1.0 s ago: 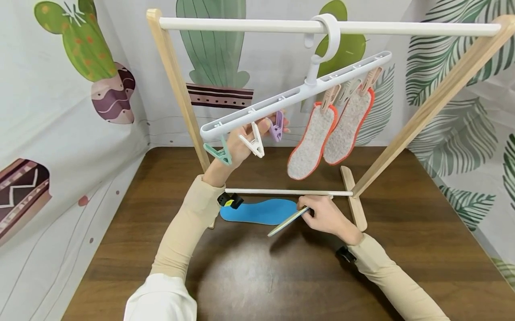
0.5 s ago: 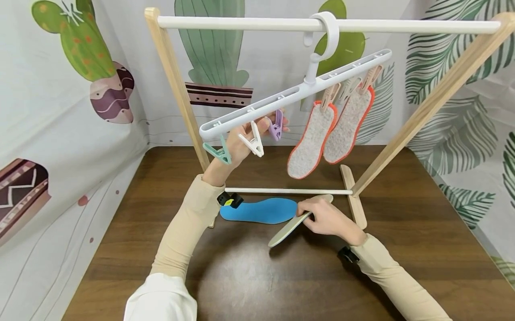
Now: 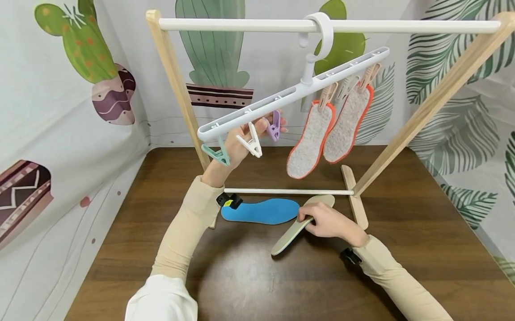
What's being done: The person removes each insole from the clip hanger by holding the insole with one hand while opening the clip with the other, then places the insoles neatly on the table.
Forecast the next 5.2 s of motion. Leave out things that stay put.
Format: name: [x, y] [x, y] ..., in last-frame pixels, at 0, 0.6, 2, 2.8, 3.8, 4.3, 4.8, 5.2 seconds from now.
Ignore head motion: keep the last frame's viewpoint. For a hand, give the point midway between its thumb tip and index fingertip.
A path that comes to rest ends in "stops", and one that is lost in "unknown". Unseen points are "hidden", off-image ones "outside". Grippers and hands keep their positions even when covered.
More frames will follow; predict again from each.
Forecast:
right hand: [308, 224] [311, 226] [308, 236] [300, 224] [305, 202] [313, 191] [323, 172] [324, 164]

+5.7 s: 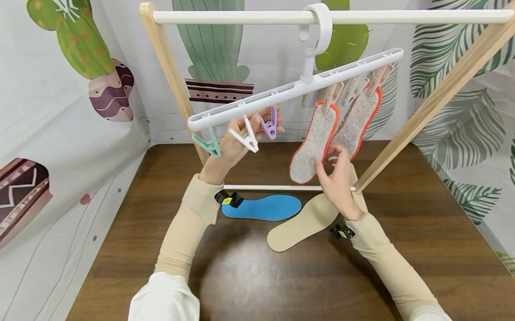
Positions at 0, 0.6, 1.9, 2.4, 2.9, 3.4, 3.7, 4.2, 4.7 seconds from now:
gray insole with orange trim: [315, 143] [315, 141] [311, 147] [311, 149] [311, 149] [310, 152] [308, 153] stops
white plastic clip hanger: [305, 85] [305, 85] [297, 87] stops
left hand: [271, 111] [270, 112] [262, 107] [262, 115] [273, 120] [292, 130] [293, 126] [306, 117] [311, 113]
right hand: [325, 153] [326, 137] [321, 145] [319, 146] [320, 148] [318, 149] [317, 151] stops

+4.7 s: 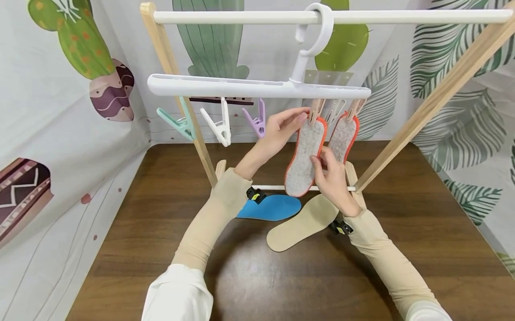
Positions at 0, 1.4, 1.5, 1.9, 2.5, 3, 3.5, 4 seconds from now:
gray insole with orange trim: [307, 156] [304, 158] [304, 158] [306, 160] [308, 168] [321, 170] [339, 170] [353, 171]
left hand: [310, 113] [318, 102] stops
right hand: [315, 154] [312, 157] [312, 157] [314, 158] [318, 164] [328, 164] [346, 160] [360, 162]

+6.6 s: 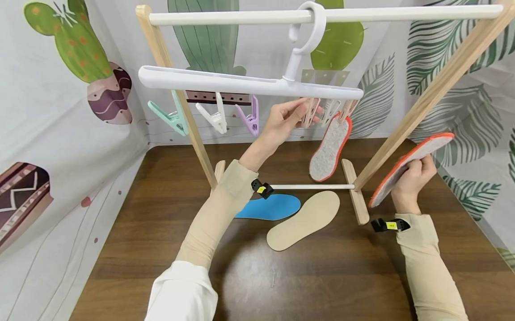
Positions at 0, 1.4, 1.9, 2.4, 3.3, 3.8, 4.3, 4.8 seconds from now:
gray insole with orange trim: hidden [387, 180] [383, 181] [376, 186] [377, 192] [377, 193] stops
right hand: [413, 159] [403, 165] [394, 168] [389, 173] [385, 175] [387, 175] [402, 167] [433, 154]

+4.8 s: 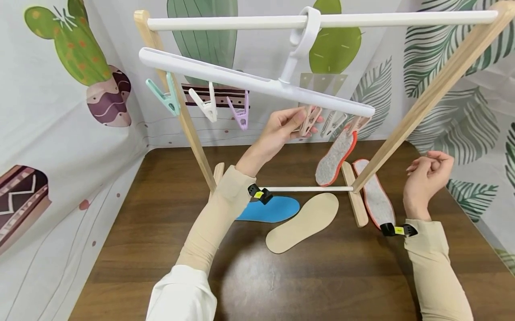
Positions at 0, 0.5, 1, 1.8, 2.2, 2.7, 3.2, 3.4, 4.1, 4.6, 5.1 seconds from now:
gray insole with orange trim: [336, 157] [336, 157] [336, 157] [336, 157] [339, 157] [345, 156] [345, 157] [347, 157] [347, 162] [344, 167] [337, 173]
left hand: [313, 111] [313, 112] [312, 111] [315, 112] [313, 112] [316, 113] [316, 113] [316, 115] [318, 126] [329, 135] [340, 142]
right hand: [431, 156] [408, 160] [391, 165] [356, 162] [342, 159] [344, 163] [347, 166] [350, 167] [349, 170] [345, 174] unknown

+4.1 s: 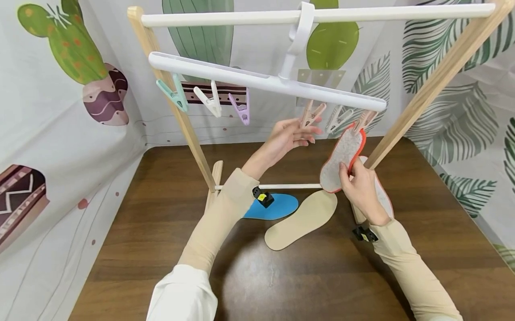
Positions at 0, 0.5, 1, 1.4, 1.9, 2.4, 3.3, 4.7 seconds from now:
gray insole with orange trim: [343, 159] [339, 164] [333, 170] [327, 175] [322, 179] [322, 179] [321, 180] [353, 177]
white plastic clip hanger: [283, 85] [282, 85] [279, 85] [276, 84] [273, 83] stops
left hand: [315, 123] [326, 132] [338, 139] [343, 139] [349, 133] [353, 129] [354, 125] [350, 125]

